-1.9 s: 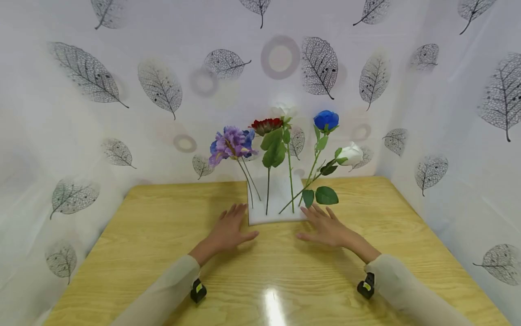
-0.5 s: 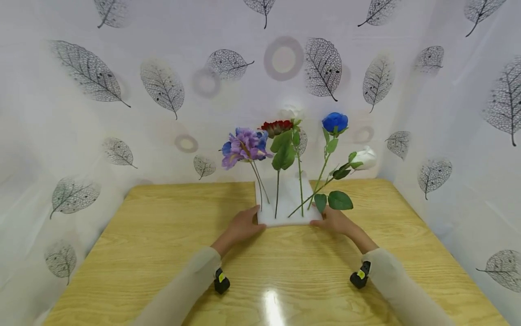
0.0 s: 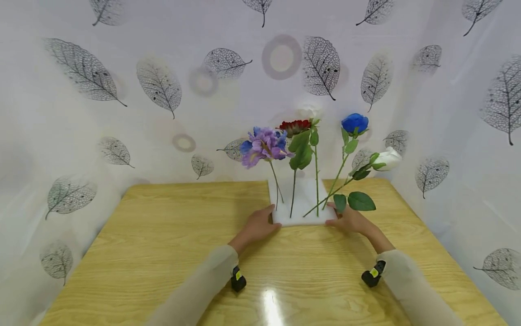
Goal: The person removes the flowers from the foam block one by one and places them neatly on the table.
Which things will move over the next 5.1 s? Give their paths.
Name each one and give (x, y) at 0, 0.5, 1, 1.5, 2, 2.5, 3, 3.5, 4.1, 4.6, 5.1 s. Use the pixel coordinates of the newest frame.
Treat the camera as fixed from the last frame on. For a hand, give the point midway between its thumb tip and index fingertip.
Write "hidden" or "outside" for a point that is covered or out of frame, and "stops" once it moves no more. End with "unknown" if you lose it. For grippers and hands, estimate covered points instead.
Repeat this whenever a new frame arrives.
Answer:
purple iris flower: (268, 156) (271, 157) (271, 158) (272, 157) (274, 157) (276, 159) (278, 160) (275, 157) (284, 152) (268, 131) (244, 123)
blue iris flower: (279, 145) (282, 144) (269, 157) stops
left hand: (277, 215) (280, 214) (279, 202) (282, 202) (282, 201) (284, 200) (284, 201) (284, 201) (286, 196) (277, 183) (257, 181)

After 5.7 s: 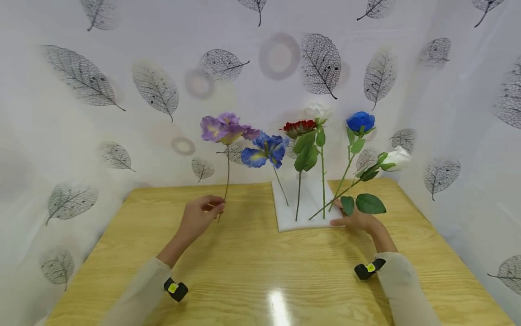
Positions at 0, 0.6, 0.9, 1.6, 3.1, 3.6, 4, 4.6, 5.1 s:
purple iris flower: (228, 145) (206, 166) (201, 180) (195, 199) stops
left hand: (225, 205) (204, 223) (197, 232) (194, 243) (203, 226) (257, 196) (275, 193) (287, 194) (289, 193)

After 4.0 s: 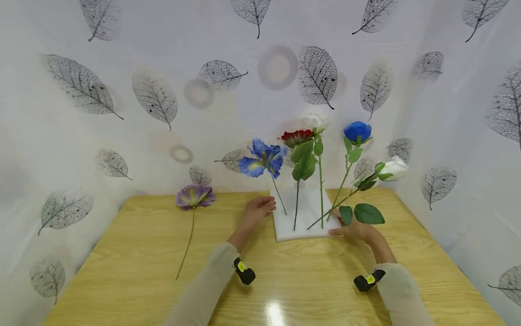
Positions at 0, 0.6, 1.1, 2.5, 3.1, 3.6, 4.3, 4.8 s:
blue iris flower: (268, 168) (270, 170) (271, 166) (265, 159) (241, 159) (218, 163) (182, 170) (171, 180)
left hand: (273, 201) (285, 202) (287, 201) (266, 195) (226, 200) (199, 211) (172, 225) (159, 236)

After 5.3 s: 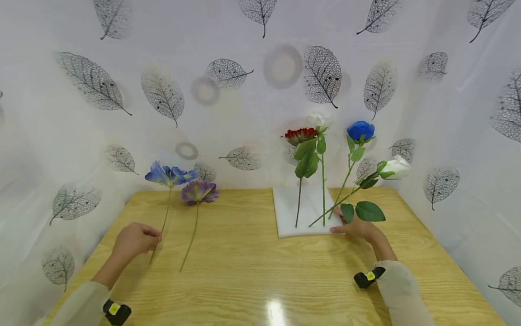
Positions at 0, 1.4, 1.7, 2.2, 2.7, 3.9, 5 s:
blue iris flower: (171, 187) (175, 205) stops
left hand: (159, 238) (167, 245) (168, 241) (184, 214) (244, 201) (299, 213) (301, 214)

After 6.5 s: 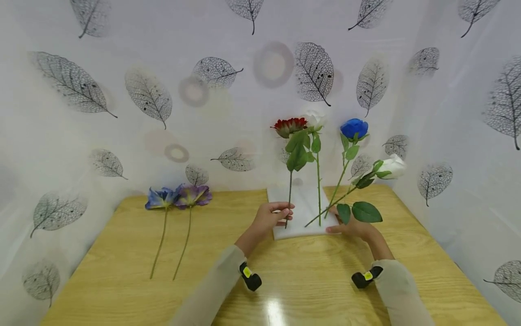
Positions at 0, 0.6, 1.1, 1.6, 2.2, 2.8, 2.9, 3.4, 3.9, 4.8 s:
red flower with leaves: (294, 163) (263, 159) (224, 165) (210, 176) (205, 187) (194, 205) (195, 207) (196, 214) (196, 221) (204, 221)
left hand: (291, 208) (257, 209) (221, 213) (202, 224) (190, 237) (186, 249) (186, 250) (188, 253) (190, 252) (189, 246)

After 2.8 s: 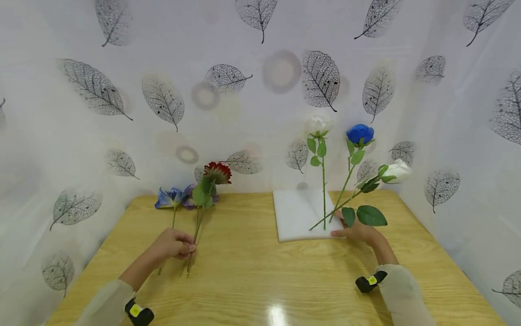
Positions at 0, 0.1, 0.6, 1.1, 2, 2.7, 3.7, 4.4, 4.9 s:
red flower with leaves: (204, 203) (204, 204) (206, 211) (206, 217) (214, 217) stops
left hand: (194, 247) (194, 249) (195, 251) (197, 251) (196, 245) (222, 221) (302, 219) (318, 222) (319, 225)

